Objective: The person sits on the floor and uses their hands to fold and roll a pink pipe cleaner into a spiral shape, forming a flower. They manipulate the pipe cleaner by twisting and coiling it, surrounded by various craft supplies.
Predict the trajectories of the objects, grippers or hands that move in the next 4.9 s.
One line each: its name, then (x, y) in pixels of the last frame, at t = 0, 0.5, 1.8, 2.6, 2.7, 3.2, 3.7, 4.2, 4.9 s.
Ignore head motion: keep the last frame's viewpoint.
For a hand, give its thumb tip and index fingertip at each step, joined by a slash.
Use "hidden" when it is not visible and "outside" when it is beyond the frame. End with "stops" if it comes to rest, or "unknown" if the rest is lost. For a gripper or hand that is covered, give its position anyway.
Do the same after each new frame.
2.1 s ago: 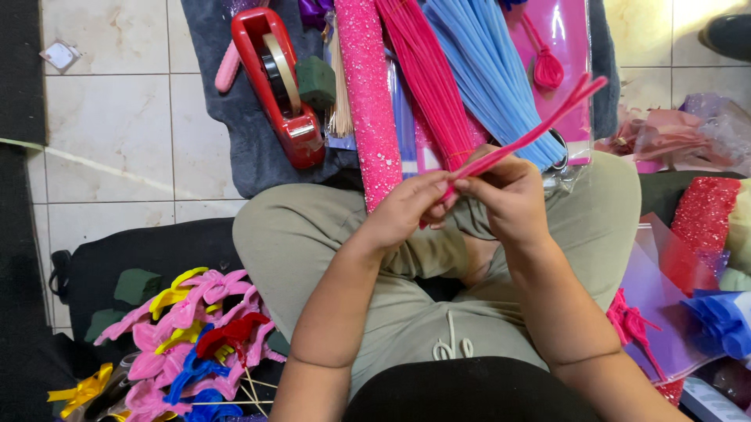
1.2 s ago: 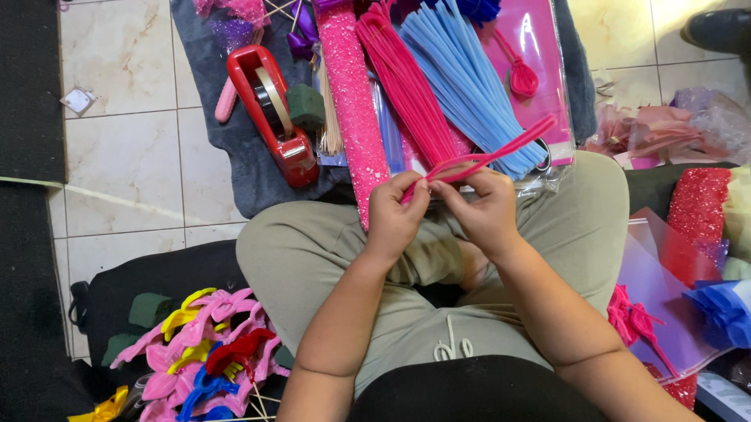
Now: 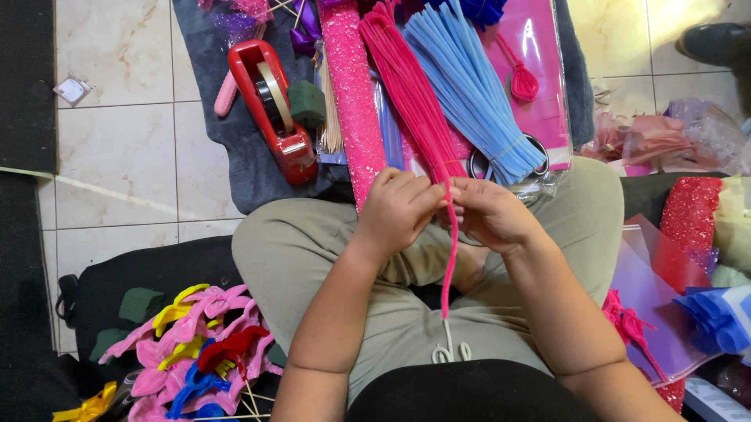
pink pipe cleaner piece: (449, 199) (442, 198) (447, 174) (433, 201) (430, 198) (436, 188) stops
left hand: (444, 202)/(442, 193) (439, 194)/(445, 205) (450, 194)/(458, 176) (433, 190)/(428, 189) (427, 186)/(424, 186) (440, 192)/(432, 173) (429, 195)/(432, 181) (431, 191)/(433, 180) (431, 190)/(434, 188)
right hand: (447, 189)/(443, 199) (449, 197)/(445, 188) (460, 182)/(465, 188) (441, 198)/(438, 195) (435, 196)/(433, 191) (436, 193)/(448, 178) (445, 194)/(449, 183) (439, 196)/(439, 194) (437, 197)/(435, 199)

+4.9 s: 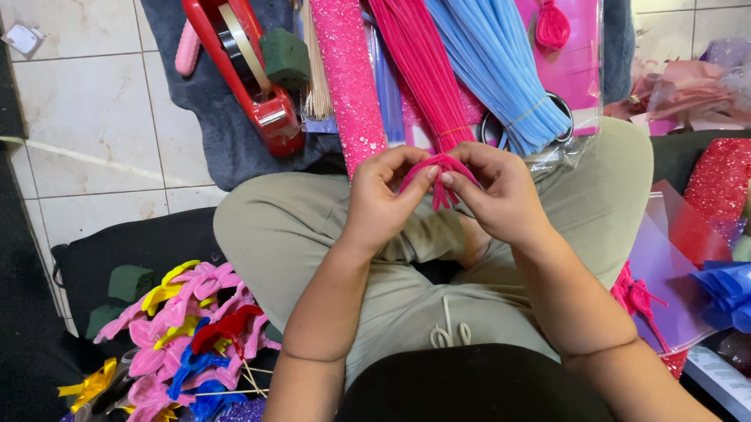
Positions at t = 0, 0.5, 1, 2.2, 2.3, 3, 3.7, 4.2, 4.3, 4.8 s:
pink pipe cleaner piece: (441, 169) (434, 183) (435, 192) (426, 201) (427, 198) (420, 191) (417, 190) (417, 192) (417, 193) (410, 187)
left hand: (434, 168)/(437, 166) (439, 172)/(423, 184) (432, 172)/(420, 191) (426, 176)/(478, 147) (430, 173)/(480, 135) (428, 168)/(478, 142) (442, 191)/(473, 161) (435, 176)/(471, 169) (432, 171)/(471, 162) (424, 166)/(472, 166)
right hand: (441, 175)/(438, 177) (437, 194)/(442, 187) (440, 191)/(439, 191) (407, 206)/(417, 226) (409, 205)/(421, 225) (421, 191)/(425, 213) (421, 187)/(415, 216) (418, 216)/(409, 238) (411, 219)/(412, 229) (410, 225)/(424, 243)

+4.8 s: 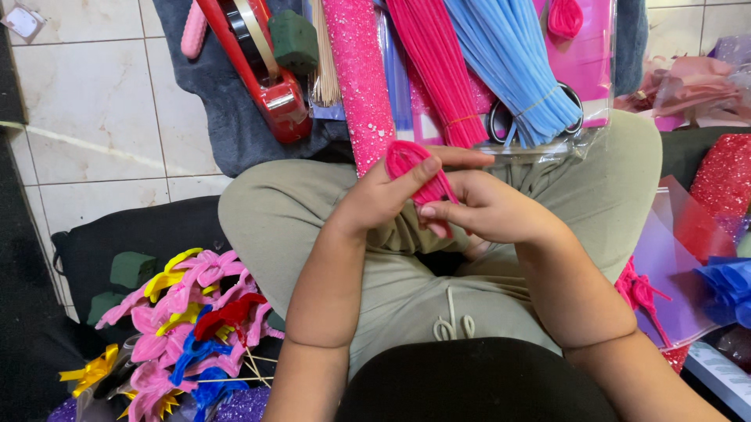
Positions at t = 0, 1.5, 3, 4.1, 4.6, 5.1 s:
left hand: (435, 151)/(483, 152) (433, 146)/(480, 155) (446, 158)/(420, 165) (451, 164)/(413, 191) stops
right hand: (417, 214)/(430, 232) (418, 195)/(426, 207) (429, 192)/(431, 201) (434, 195)/(446, 213) stops

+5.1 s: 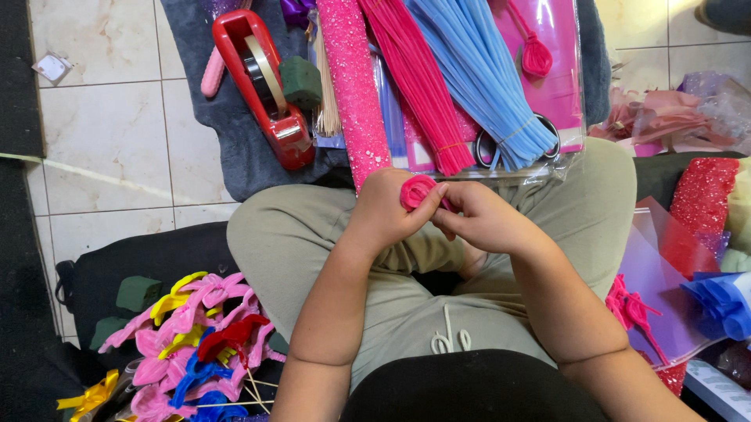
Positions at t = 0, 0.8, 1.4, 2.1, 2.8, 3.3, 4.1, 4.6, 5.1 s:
pink pipe cleaner piece: (419, 193) (420, 195) (414, 190) (401, 193) (394, 189) (390, 189) (394, 188) stops
left hand: (443, 189)/(406, 210) (443, 190)/(408, 210) (435, 182)/(410, 215) (423, 185)/(422, 213) (413, 177)/(418, 187) (413, 176)/(415, 182) (434, 179)/(417, 199) (422, 174)/(417, 190) (421, 176)/(417, 200)
right hand: (429, 215)/(441, 230) (430, 215)/(442, 231) (428, 216)/(439, 231) (450, 194)/(431, 189) (419, 217)/(430, 215) (416, 204)/(431, 207) (424, 203)/(423, 174) (425, 200)/(422, 167) (424, 198)/(425, 179)

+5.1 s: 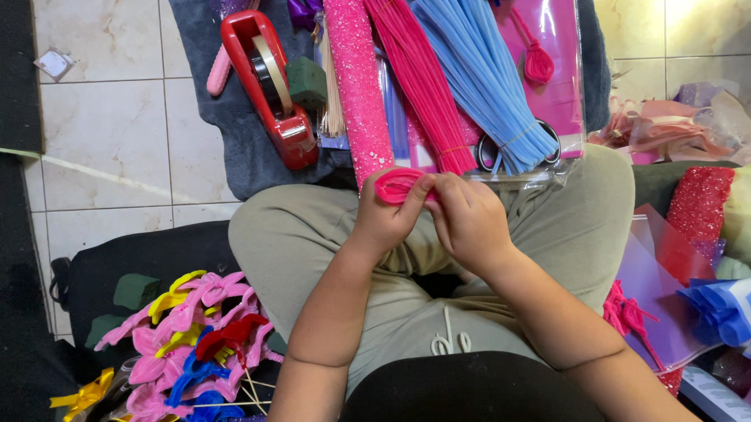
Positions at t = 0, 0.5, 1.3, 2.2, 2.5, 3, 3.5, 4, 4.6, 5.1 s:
pink pipe cleaner piece: (400, 186) (401, 189) (401, 187) (400, 187) (405, 193) (397, 192) (415, 206) (407, 201) (418, 190) (413, 202)
left hand: (425, 177)/(420, 201) (435, 183)/(423, 207) (433, 182)/(419, 210) (432, 179)/(428, 206) (438, 178)/(426, 206) (418, 175)/(421, 193) (447, 198)/(431, 216) (432, 185)/(419, 193) (441, 178)/(431, 188) (448, 190)/(441, 203)
right hand: (427, 199)/(428, 180) (438, 197)/(438, 198) (444, 197)/(435, 197) (447, 196)/(433, 198) (449, 197)/(434, 198) (448, 194)/(441, 193) (443, 187)/(444, 192) (429, 198)/(426, 215) (457, 187)/(449, 189) (450, 206)/(447, 224)

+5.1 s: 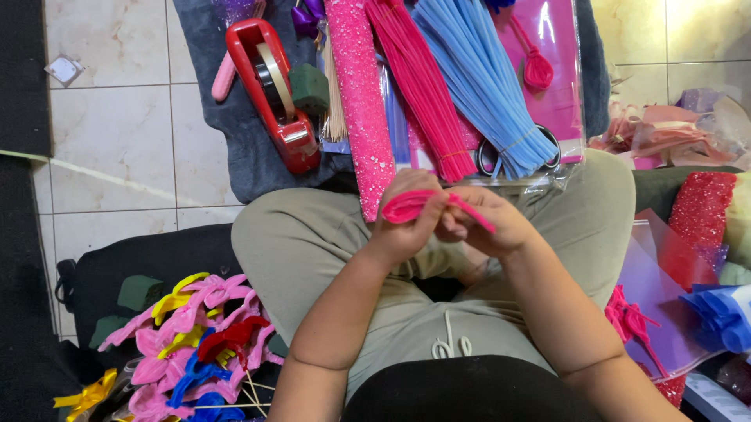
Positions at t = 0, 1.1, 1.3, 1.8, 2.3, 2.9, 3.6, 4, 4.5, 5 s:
pink pipe cleaner piece: (413, 205) (426, 205) (432, 208) (462, 171) (474, 168) (463, 173) (456, 179) (450, 192) (452, 185) (453, 187)
left hand: (447, 193)/(441, 206) (456, 199)/(439, 206) (460, 204)/(445, 205) (475, 196)/(476, 193) (474, 193)/(459, 205) (464, 176)/(453, 196) (444, 194)/(431, 210) (442, 205)/(423, 220) (444, 197)/(425, 214) (446, 199)/(427, 217)
right hand: (450, 209)/(447, 227) (450, 196)/(440, 196) (443, 214)/(438, 213) (464, 201)/(456, 197) (461, 182)/(453, 175) (448, 171)/(433, 163) (471, 176)/(467, 162) (462, 189)/(463, 180) (465, 182)/(461, 169) (469, 185)/(463, 168)

